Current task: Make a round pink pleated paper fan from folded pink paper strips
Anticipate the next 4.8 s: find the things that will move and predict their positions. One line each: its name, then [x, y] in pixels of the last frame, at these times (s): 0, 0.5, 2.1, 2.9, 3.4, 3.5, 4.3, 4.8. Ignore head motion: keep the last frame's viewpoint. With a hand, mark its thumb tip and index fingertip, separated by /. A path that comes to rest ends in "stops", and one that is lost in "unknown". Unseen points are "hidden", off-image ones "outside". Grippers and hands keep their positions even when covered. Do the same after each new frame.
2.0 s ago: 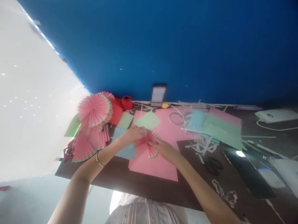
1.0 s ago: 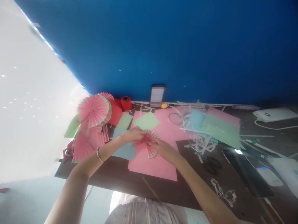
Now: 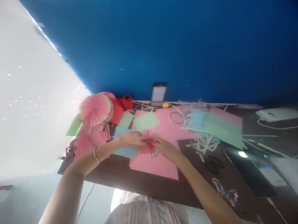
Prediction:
left hand: [140, 139]/[141, 143] [141, 142]/[139, 145] [139, 141]/[137, 147] [140, 144]/[139, 149] [139, 138]/[143, 143] [137, 139]/[142, 143] [134, 142]/[135, 137] [142, 138]/[141, 128]

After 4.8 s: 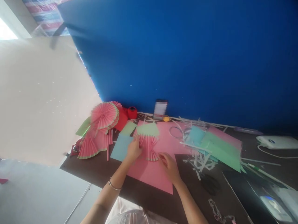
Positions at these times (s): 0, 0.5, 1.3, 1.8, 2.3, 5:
small pink pleated paper fan with green edges: [149, 147] [152, 145] [155, 144] [158, 145] stops
narrow folded pink paper strip: hidden [141, 137] [147, 148] [155, 146] [151, 149] [146, 141]
left hand: [141, 146]/[141, 137] [141, 141]/[143, 141] [148, 152]/[145, 147] [150, 156]/[148, 155] [143, 160]/[145, 159] [150, 139]/[150, 139]
right hand: [160, 158]/[158, 155] [154, 149]/[153, 150] [152, 137]/[155, 137] [160, 137]/[163, 139] [156, 141]/[160, 141] unknown

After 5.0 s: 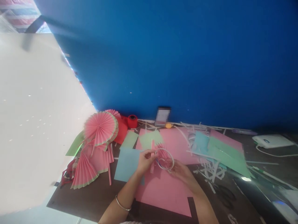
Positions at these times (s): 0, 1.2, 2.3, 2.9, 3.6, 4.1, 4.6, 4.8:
narrow folded pink paper strip: [153, 156] [155, 160] [163, 156] [169, 162] [158, 144] [160, 144] [161, 151] [161, 152]
thin roll of double-sided tape: hidden [168, 163] [190, 162] [190, 166] [192, 157] [189, 161] [167, 167] [166, 168]
left hand: [158, 154]/[156, 153] [161, 158]/[161, 157] [160, 161]/[153, 158] [162, 167]/[150, 163] [146, 145]/[140, 143] [150, 146]/[145, 143] [158, 153]/[155, 151] [159, 154]/[157, 153]

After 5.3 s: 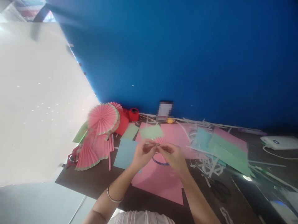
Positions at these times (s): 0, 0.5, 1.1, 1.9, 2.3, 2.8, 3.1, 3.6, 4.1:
narrow folded pink paper strip: [157, 144] [157, 143] [157, 144] [155, 144] [155, 142] [150, 140] stops
thin roll of double-sided tape: [162, 157] [163, 153] [164, 153] [162, 152] [159, 154] [162, 150] [166, 151] [174, 152] [170, 152]
left hand: [157, 147]/[155, 145] [151, 144]/[151, 145] [150, 145]/[149, 146] [159, 147]/[154, 139] [151, 140]/[155, 140] [143, 133]/[147, 132] [144, 133]/[147, 132] [141, 133]/[145, 132] [140, 133]/[143, 131]
right hand: [158, 146]/[157, 148] [158, 147]/[157, 145] [159, 145]/[158, 146] [157, 143]/[156, 145] [155, 144]/[153, 145] [157, 149]/[151, 145] [164, 153]/[153, 145] [170, 154]/[155, 142] [169, 154]/[153, 142]

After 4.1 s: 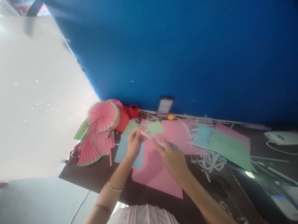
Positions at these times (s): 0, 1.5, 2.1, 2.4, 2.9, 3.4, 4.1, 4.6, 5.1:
narrow folded pink paper strip: [149, 136] [147, 136] [145, 135] [145, 137] [145, 137] [143, 131] [146, 130] [143, 132] [142, 134]
thin roll of double-sided tape: [170, 147] [165, 142] [166, 145] [165, 149] [165, 151] [159, 150] [161, 149] stops
left hand: [140, 129]/[143, 128] [140, 128]/[143, 127] [138, 127]/[141, 128] [137, 128]/[139, 127] [149, 137]/[150, 133] [148, 135]/[152, 133] [150, 136]/[154, 134] [148, 135]/[151, 132] [146, 135]/[148, 132]
right hand: [169, 150]/[153, 138] [165, 149]/[154, 139] [166, 148]/[153, 140] [158, 146]/[155, 138] [158, 147]/[156, 143] [157, 145]/[153, 146] [160, 149]/[152, 143] [162, 152]/[148, 141] [160, 151]/[148, 143]

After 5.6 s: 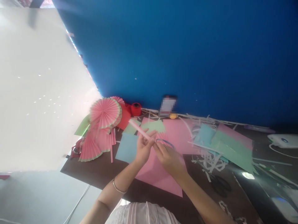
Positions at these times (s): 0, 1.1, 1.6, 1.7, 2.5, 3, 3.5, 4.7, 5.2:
narrow folded pink paper strip: [142, 132] [140, 141] [143, 143] [143, 144] [145, 155] [148, 150] hidden [167, 134] [163, 132]
thin roll of double-sided tape: [164, 144] hidden hidden hidden [181, 158] [184, 157] [198, 131] [184, 144] [184, 144]
left hand: [153, 137]/[148, 129] [158, 144]/[159, 141] [157, 147]/[160, 147] [158, 148]/[160, 149] [153, 135]/[151, 137] [153, 132]/[155, 134] unknown
right hand: [161, 148]/[152, 142] [162, 146]/[158, 147] [165, 147]/[160, 149] [166, 149]/[161, 151] [194, 143]/[193, 134] [190, 148]/[191, 144] [195, 138]/[194, 135] [163, 138]/[164, 141] [163, 143]/[163, 143]

